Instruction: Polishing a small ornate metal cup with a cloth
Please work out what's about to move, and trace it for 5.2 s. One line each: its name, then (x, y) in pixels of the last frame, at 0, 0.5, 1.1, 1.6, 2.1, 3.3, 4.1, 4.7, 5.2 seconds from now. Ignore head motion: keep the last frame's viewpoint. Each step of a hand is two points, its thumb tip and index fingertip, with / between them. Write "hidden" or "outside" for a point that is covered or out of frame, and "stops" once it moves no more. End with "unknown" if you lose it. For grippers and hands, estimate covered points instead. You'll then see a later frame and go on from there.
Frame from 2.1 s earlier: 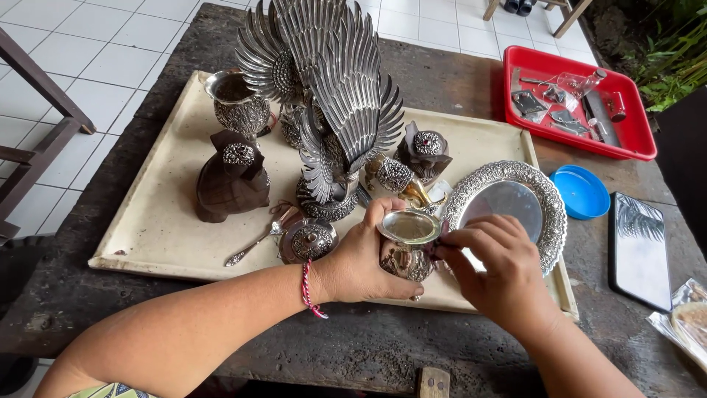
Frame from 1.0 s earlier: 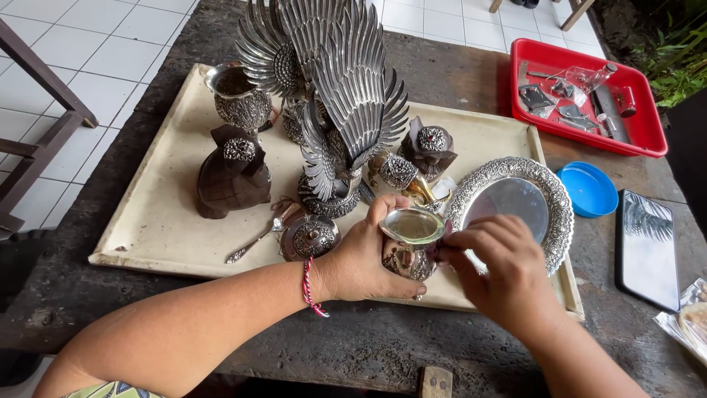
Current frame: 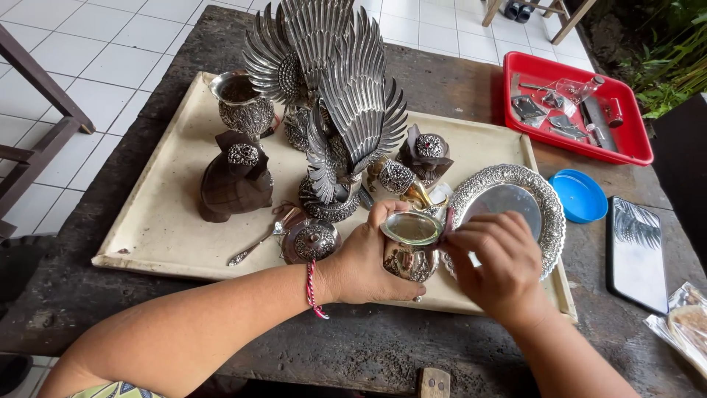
small dark purple polishing cloth: (445, 231) (423, 259) (434, 248) (418, 267) (430, 252) (439, 250) (425, 265) (430, 253) (427, 254)
right hand: (443, 236)/(447, 239) (419, 273)/(432, 268) (438, 250)/(442, 250) (415, 283)/(423, 276) (426, 262)/(436, 252) (433, 259)/(440, 251) (420, 282)/(429, 276) (431, 259)/(436, 252) (426, 259)/(436, 254)

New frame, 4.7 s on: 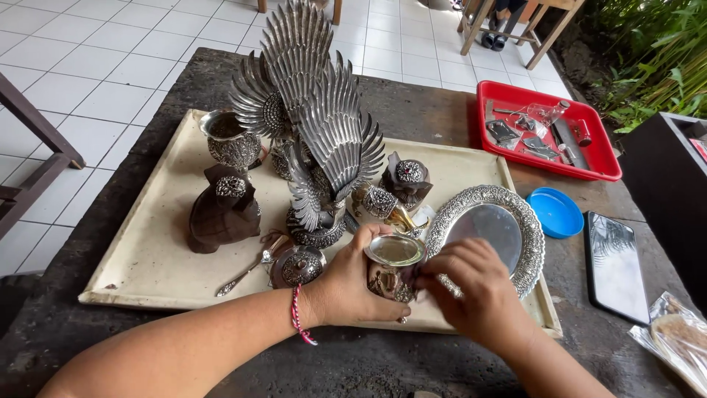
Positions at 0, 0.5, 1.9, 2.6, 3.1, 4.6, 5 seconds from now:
small dark purple polishing cloth: (413, 274) (410, 275) (428, 262) (418, 257) (428, 268) (422, 270) (414, 280)
left hand: (404, 313)/(391, 236) (403, 313)/(389, 233) (405, 315)/(387, 233) (401, 318)/(396, 233) (398, 314)/(398, 221) (404, 315)/(416, 241) (405, 321)/(415, 243)
right hand: (414, 280)/(419, 273) (410, 280)/(418, 275) (430, 257)/(430, 258) (424, 270)/(418, 259) (433, 266)/(422, 259) (415, 284)/(423, 282) (405, 301)/(410, 297)

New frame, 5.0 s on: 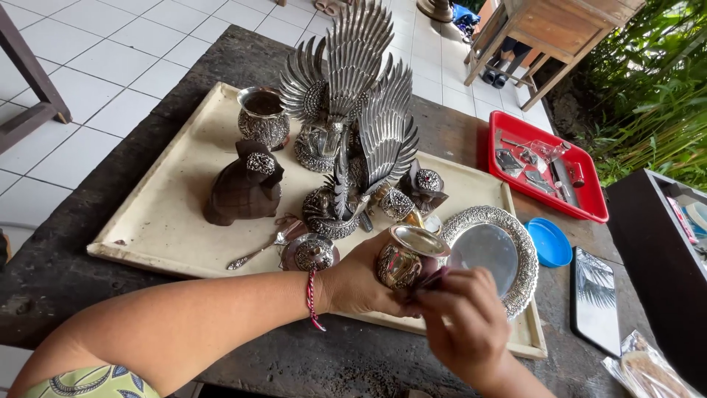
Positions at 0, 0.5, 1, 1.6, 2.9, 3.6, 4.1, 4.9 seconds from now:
small dark purple polishing cloth: (431, 280) (436, 274) (439, 271) (420, 279) (452, 254) (447, 258) (433, 269) (424, 280)
left hand: (415, 318)/(431, 246) (414, 311)/(433, 243) (410, 317)/(429, 249) (413, 315)/(416, 239) (410, 314)/(427, 242) (413, 316)/(430, 250) (412, 312)/(408, 236) (412, 310)/(405, 233)
right hand: (419, 298)/(424, 295) (424, 294)/(427, 286) (434, 289)/(436, 284) (419, 299)/(414, 290) (444, 265)/(451, 263) (440, 266)/(449, 262) (431, 282)/(431, 272) (419, 297)/(421, 289)

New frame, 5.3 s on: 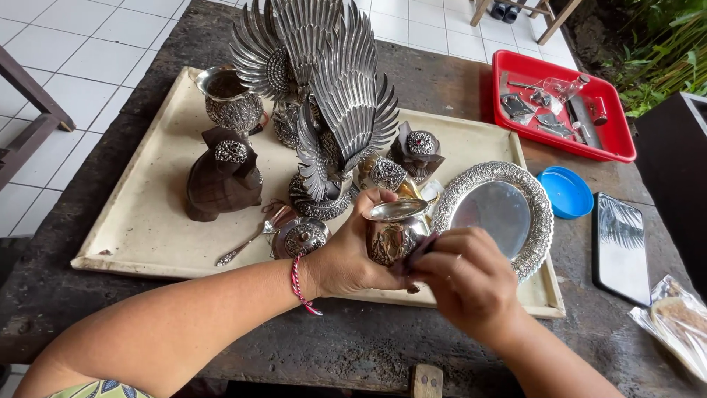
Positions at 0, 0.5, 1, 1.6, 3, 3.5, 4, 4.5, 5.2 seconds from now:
small dark purple polishing cloth: (416, 253) (430, 243) (425, 245) (428, 243) (434, 238) (408, 258) (428, 236) (419, 247) (423, 240)
left hand: (409, 289)/(396, 204) (400, 292)/(401, 212) (393, 287)/(399, 211) (396, 290)/(404, 213) (408, 295)/(407, 216) (408, 289)/(406, 209) (409, 284)/(399, 207) (408, 279)/(403, 200) (408, 280)/(399, 198)
right hand: (419, 273)/(417, 263) (426, 247)/(433, 238) (425, 255)/(428, 248) (428, 258)/(432, 247) (430, 252)/(435, 245) (411, 272)/(414, 264) (429, 246)/(429, 242) (419, 259)/(419, 252) (425, 249)/(426, 244)

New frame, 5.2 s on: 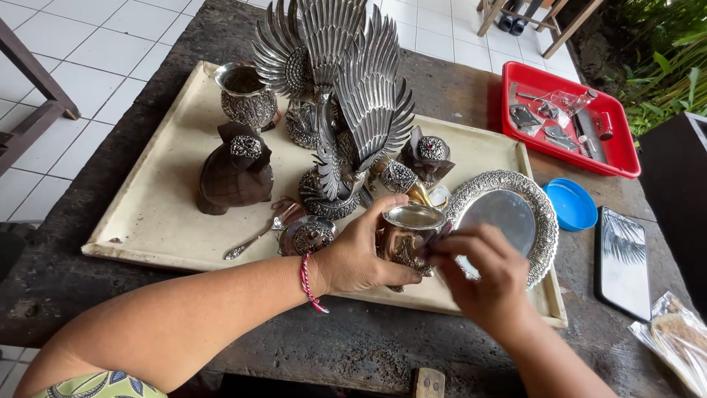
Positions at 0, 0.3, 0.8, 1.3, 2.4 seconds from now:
small dark purple polishing cloth: (433, 243) (440, 238) (425, 253) (444, 235) (450, 231)
right hand: (434, 253)/(436, 248) (436, 244)/(443, 240) (422, 268)/(422, 264) (444, 242)/(447, 238) (445, 235)/(449, 235)

